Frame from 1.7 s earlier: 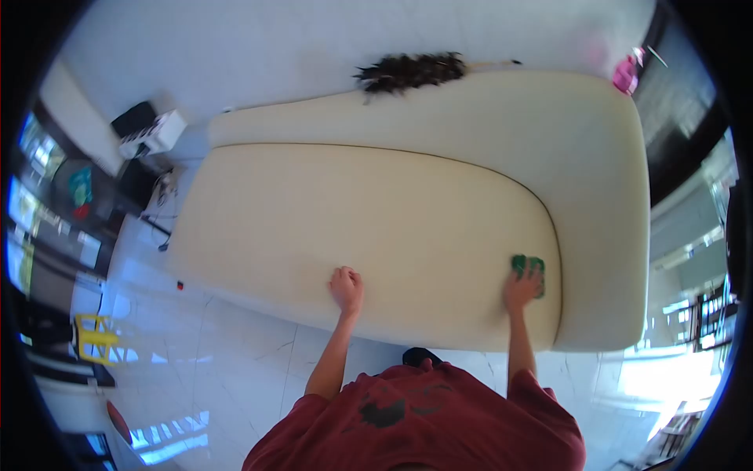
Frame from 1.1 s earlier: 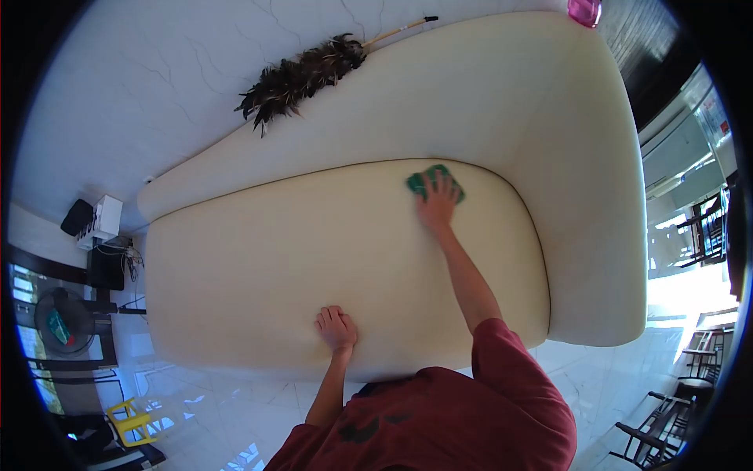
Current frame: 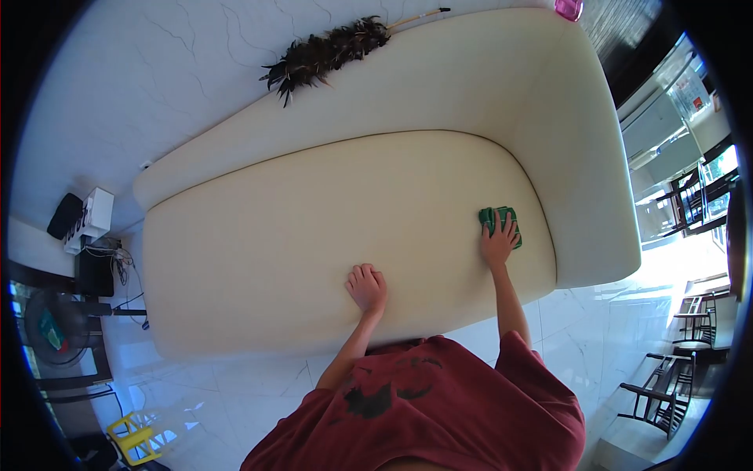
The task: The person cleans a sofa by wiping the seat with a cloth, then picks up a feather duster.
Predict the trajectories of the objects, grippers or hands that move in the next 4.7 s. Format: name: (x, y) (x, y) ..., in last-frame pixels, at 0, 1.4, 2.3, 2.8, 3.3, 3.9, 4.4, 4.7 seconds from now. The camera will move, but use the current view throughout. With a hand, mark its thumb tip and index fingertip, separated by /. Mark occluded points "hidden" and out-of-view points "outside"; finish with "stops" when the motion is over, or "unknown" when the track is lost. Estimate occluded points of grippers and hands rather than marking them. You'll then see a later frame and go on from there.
green cleaning cloth: (500, 225) (487, 150) (383, 153) (476, 192) (487, 243) (538, 260) (550, 270) (462, 228)
left hand: (374, 271)/(372, 271) (308, 247)/(306, 248) (309, 248)/(307, 249) (310, 247)/(307, 247) (312, 249)/(311, 253) (322, 265)/(321, 266) (318, 268)/(318, 270) (318, 270)/(318, 271)
right hand: (487, 228)/(498, 211) (471, 148)/(483, 139) (371, 170)/(369, 149) (461, 195)/(475, 179) (470, 250)/(482, 231) (525, 259)/(541, 248) (542, 264)/(555, 265) (452, 240)/(458, 216)

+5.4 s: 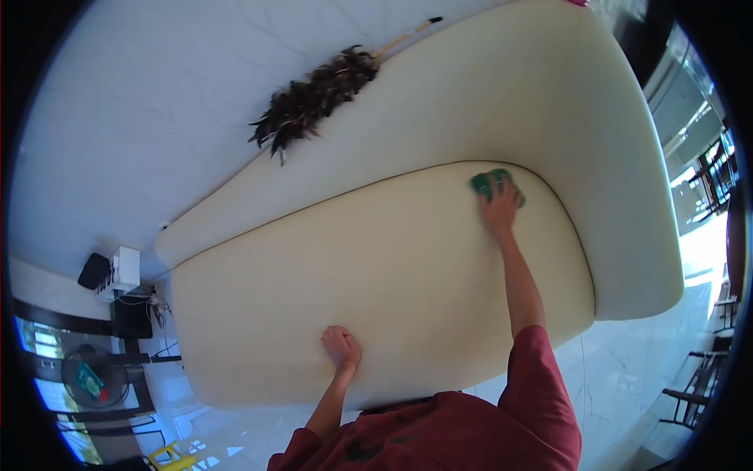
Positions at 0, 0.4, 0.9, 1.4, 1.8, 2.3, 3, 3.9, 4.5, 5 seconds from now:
green cleaning cloth: (498, 187) (329, 257) (296, 254) (268, 251) (409, 195) (316, 218) (334, 211) (351, 221) (384, 193) (431, 189)
left hand: (346, 334)/(346, 334) (348, 330)/(345, 330) (248, 317)/(246, 318) stops
right hand: (482, 196)/(490, 175) (324, 275)/(315, 252) unknown

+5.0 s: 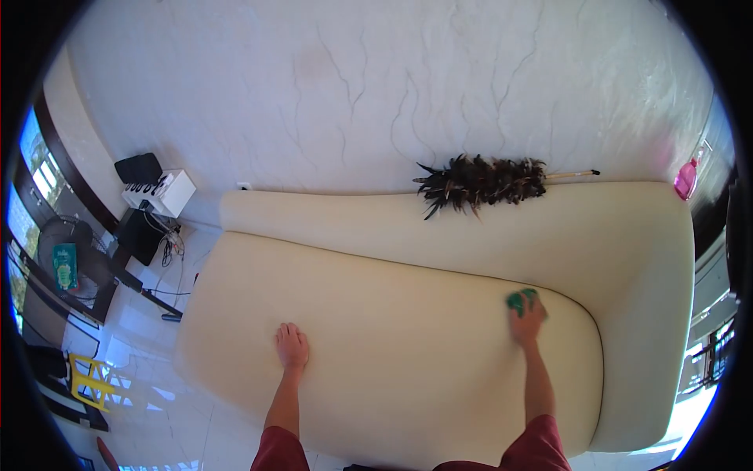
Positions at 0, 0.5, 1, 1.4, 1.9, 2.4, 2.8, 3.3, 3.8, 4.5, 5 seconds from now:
green cleaning cloth: (525, 304) (447, 325) (489, 365) (507, 419) (489, 403) (490, 415) (584, 348) (533, 310) (511, 301) (530, 315) (377, 297)
left hand: (300, 334)/(296, 332) (296, 335)/(292, 332) (356, 398)/(353, 398) stops
right hand: (514, 312)/(524, 294) (436, 341)/(439, 317) (468, 371)/(487, 353) (486, 428)/(502, 409) (470, 419)/(477, 397) (469, 432)/(478, 409) (570, 345)/(582, 334) (515, 320)/(525, 301) (492, 306)/(502, 290) (516, 310)/(529, 299) (362, 311)/(362, 289)

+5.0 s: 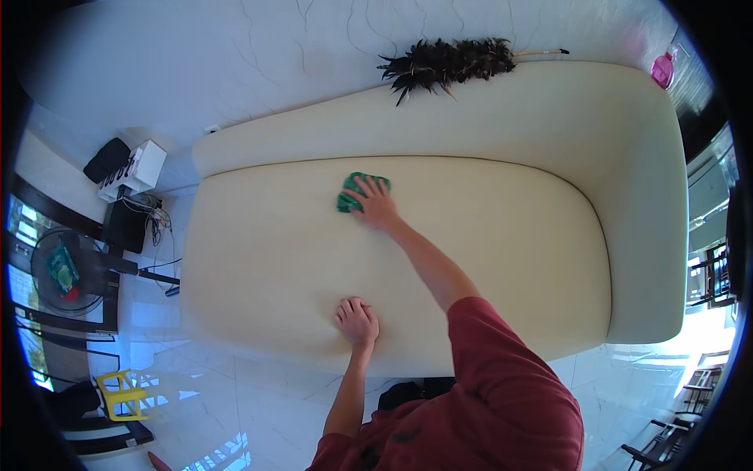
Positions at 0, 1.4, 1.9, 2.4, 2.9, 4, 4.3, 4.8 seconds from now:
green cleaning cloth: (364, 192) (499, 213) (543, 230) (563, 253) (531, 219) (568, 305) (526, 303) (528, 294)
right hand: (351, 209)/(347, 187) (483, 230)/(485, 206) (524, 236)/(537, 217) (541, 257)/(553, 238) (513, 229)/(521, 208) (553, 306)/(567, 293) (511, 304)/(527, 289) (514, 297)/(526, 280)

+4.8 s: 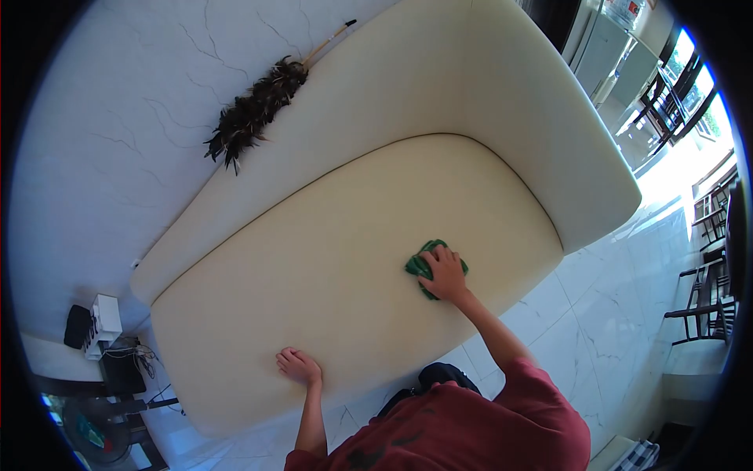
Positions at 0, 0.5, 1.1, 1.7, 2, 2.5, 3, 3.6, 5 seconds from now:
green cleaning cloth: (434, 267) (429, 192) (443, 150) (510, 207) (485, 221) (533, 250) (532, 257) (507, 306) (365, 346)
right hand: (421, 278)/(424, 255) (412, 195)/(422, 176) (427, 149)/(436, 135) (500, 202)/(511, 191) (471, 220)/(485, 208) (523, 241)/(537, 237) (529, 249)/(543, 249) (515, 299)/(520, 306) (363, 360)/(353, 342)

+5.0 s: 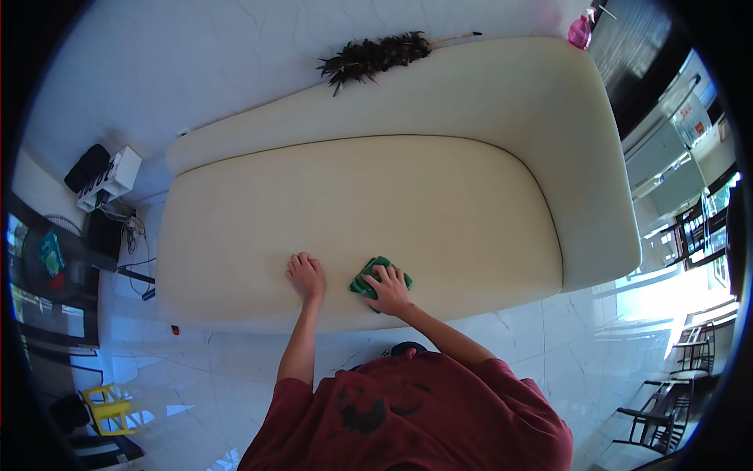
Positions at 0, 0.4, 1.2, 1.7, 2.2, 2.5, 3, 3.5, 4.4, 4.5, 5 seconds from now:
green cleaning cloth: (380, 280) (403, 255) (458, 188) (392, 213) (374, 268) (416, 230) (416, 178) (417, 169) (368, 152) (331, 157) (388, 143)
left hand: (309, 258)/(307, 259) (311, 257)/(308, 259) (310, 266)/(309, 264) (312, 265)/(311, 263) (302, 256)/(302, 257) (262, 220)/(261, 221) (265, 218)/(264, 218) stops
right hand: (371, 293)/(371, 272) (389, 260)/(398, 243) (447, 181)/(460, 174) (377, 220)/(384, 203) (362, 281)/(363, 259) (400, 224)/(415, 215) (403, 175)/(417, 166) (406, 164)/(418, 156) (355, 149)/(365, 140) (324, 157)/(329, 145) (381, 149)/(392, 136)

